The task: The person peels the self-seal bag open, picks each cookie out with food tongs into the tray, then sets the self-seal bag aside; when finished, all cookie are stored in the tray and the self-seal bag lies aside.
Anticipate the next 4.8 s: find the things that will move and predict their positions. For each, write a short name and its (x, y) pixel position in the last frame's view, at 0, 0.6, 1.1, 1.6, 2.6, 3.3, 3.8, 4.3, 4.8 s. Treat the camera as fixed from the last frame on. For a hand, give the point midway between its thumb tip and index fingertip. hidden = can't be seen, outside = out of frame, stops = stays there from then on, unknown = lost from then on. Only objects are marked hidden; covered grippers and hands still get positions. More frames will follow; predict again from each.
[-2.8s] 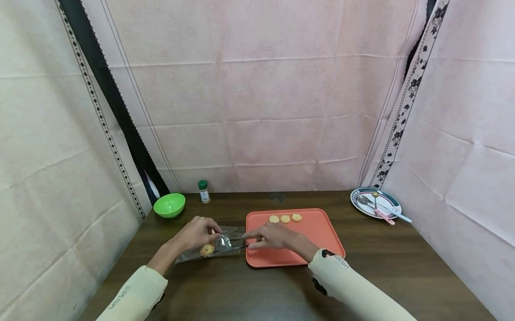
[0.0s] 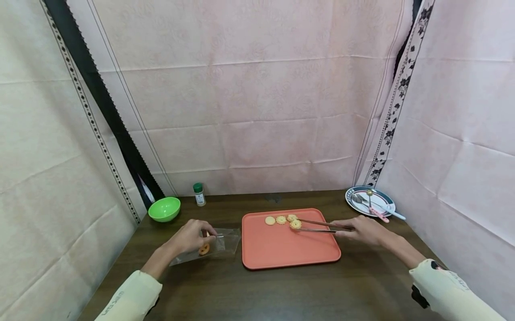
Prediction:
metal food tongs: (322, 226) (322, 228) (324, 230) (314, 228) (268, 235) (241, 237) stops
right hand: (332, 229) (332, 230) (332, 230) (321, 229) (273, 234) (246, 238) (241, 238) (244, 238) (245, 239)

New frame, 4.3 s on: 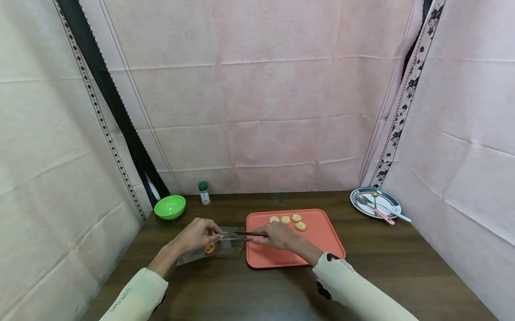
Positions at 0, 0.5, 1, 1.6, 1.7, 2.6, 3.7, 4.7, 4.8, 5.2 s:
metal food tongs: (242, 236) (243, 236) (241, 237) (258, 235) (262, 234) (305, 229) (315, 231) (315, 230) (315, 230) (307, 228)
pale round cookie: hidden (218, 239) (219, 238) (232, 234) (236, 232) (279, 226) (289, 227) stops
right hand: (248, 237) (250, 238) (246, 238) (264, 236) (269, 235) (311, 231) (321, 233) (321, 232) (321, 232) (313, 230)

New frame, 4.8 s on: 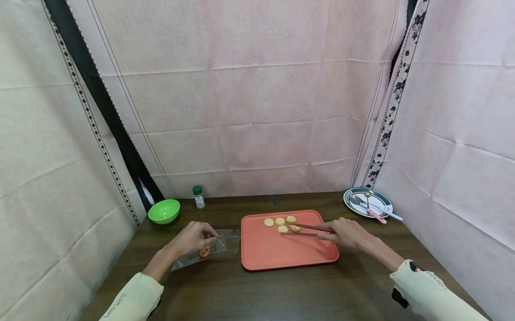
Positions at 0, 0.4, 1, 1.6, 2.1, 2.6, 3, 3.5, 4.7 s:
metal food tongs: (309, 231) (301, 229) (275, 234) (251, 241) (236, 245) (231, 246) (231, 247) (237, 246) (279, 233)
brown chocolate chip cookie: (204, 251) (204, 251) (204, 251) (204, 251) (204, 251) (204, 251) (205, 249) (212, 247) (255, 233)
right hand: (314, 232) (307, 230) (282, 235) (260, 242) (241, 246) (234, 246) (234, 246) (242, 245) (286, 234)

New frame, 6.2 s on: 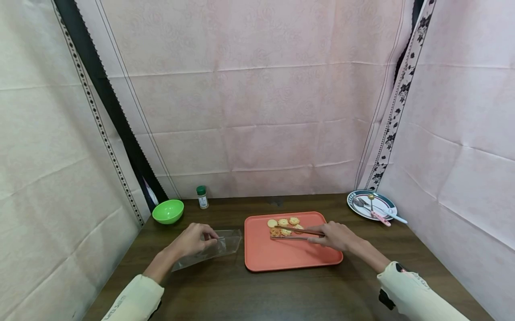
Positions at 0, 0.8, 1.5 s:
metal food tongs: (299, 235) (312, 223) (341, 217)
right hand: (304, 234) (316, 225) (347, 222)

